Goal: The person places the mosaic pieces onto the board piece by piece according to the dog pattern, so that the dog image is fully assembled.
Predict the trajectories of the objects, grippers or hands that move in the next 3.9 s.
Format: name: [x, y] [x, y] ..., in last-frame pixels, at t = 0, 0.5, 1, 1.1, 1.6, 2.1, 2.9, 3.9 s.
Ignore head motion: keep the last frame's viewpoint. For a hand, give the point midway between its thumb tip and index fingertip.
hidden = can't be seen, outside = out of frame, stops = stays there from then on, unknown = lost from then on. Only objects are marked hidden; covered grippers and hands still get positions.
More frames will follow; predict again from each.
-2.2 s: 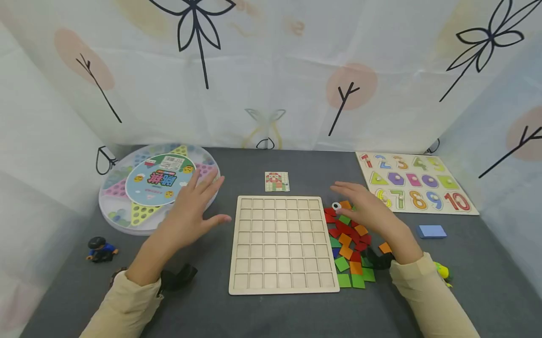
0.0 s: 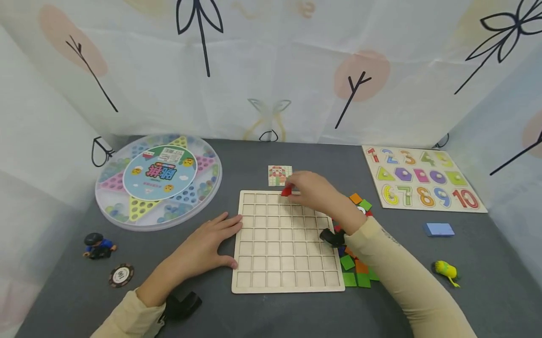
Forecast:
red quarter-circle tile: [287, 192] [261, 198] stops
orange square tile: [356, 198] [356, 198] [356, 198] [356, 198] [354, 198] [353, 195] [273, 198] [272, 198]
right hand: [283, 197] [257, 200] [273, 196] [294, 192] [348, 196] [346, 194] [267, 201] [326, 214]

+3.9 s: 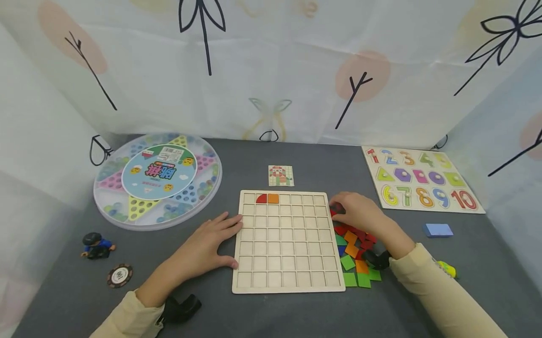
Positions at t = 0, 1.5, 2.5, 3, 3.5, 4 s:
red quarter-circle tile: [335, 214] [284, 197] stops
right hand: [327, 214] [277, 201] [334, 226] [340, 223] [338, 223] [333, 230]

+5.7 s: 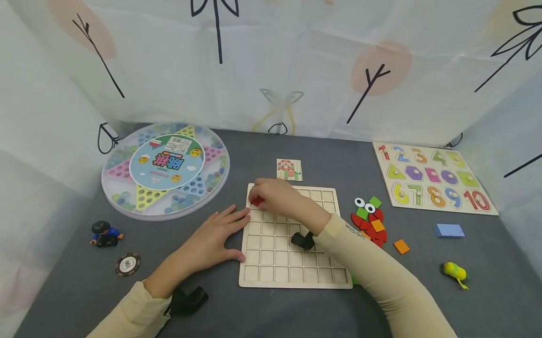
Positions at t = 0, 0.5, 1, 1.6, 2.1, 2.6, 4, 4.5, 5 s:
orange square tile: [378, 225] [378, 225] [378, 225] [378, 225] [377, 225] [378, 224] [255, 214] stops
right hand: [250, 206] [250, 205] [260, 201] [345, 200] [374, 228] [376, 227] [254, 214] [272, 211] [349, 221]

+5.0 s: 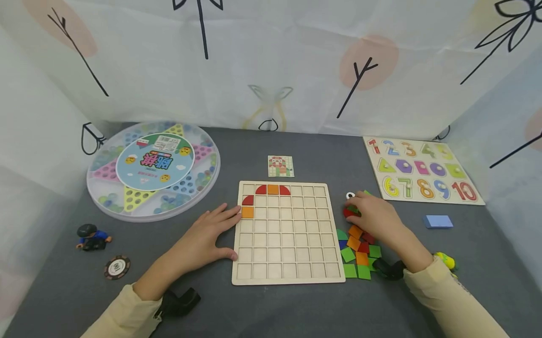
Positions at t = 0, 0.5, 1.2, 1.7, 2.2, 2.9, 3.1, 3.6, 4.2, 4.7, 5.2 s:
red quarter-circle tile: [347, 213] [345, 213] [341, 211] [326, 204] [248, 224] stops
right hand: [341, 217] [343, 217] [333, 217] [315, 211] [242, 225] [243, 225] [258, 218] [346, 206] [359, 210] [357, 214] [353, 219]

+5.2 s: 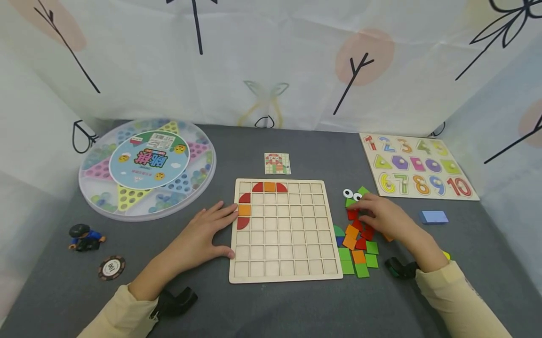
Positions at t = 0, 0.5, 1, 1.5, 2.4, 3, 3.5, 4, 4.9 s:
round eye tile: [348, 193] [348, 193] [348, 194] [342, 188] [257, 197] stops
red triangle tile: hidden hidden hidden hidden [360, 207] [360, 206] [359, 206] [357, 203] [269, 198]
right hand: [350, 216] [348, 215] [343, 194] [332, 191] [251, 201] [330, 200] [354, 209] [350, 206] [263, 200]

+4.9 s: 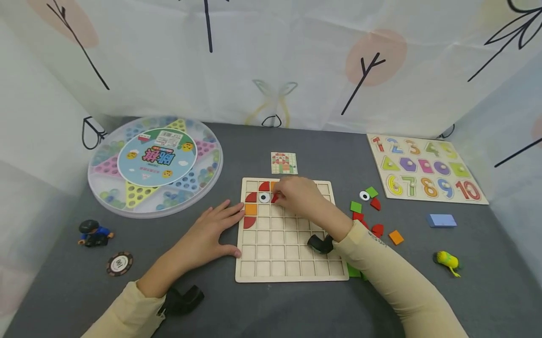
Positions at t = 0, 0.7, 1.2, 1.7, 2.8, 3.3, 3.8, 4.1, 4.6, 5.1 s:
round eye tile: [364, 195] [364, 195] [363, 195] [357, 191] [289, 198] stops
red quarter-circle tile: [358, 217] [358, 217] [358, 217] [358, 217] [358, 217] [358, 217] [358, 217] [355, 217] [349, 214] [348, 211]
right hand: [270, 200] [274, 198] [352, 193] [351, 195] [286, 201] [336, 195] [352, 217] [348, 218] [345, 217] [343, 211]

